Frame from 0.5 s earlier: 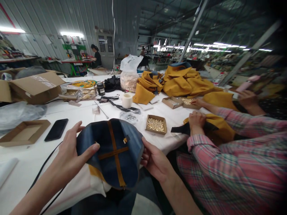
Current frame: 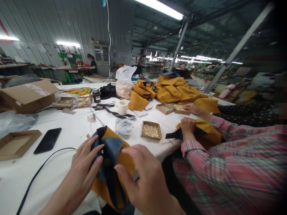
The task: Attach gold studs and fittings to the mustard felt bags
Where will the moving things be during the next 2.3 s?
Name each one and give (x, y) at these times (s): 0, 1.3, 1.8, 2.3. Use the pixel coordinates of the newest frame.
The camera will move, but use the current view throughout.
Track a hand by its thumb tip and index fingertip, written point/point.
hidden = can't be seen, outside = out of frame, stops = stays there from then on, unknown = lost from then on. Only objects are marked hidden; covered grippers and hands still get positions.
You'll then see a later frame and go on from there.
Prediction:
mustard felt bag with blue lining: (111, 167) (110, 159) (108, 161) (113, 161)
left hand: (99, 157)/(105, 147) (104, 168)/(95, 150) (96, 172)/(94, 152) (96, 168)/(100, 158)
right hand: (124, 164)/(124, 159) (107, 159)/(96, 153) (102, 164)/(101, 162) (136, 132)/(136, 127)

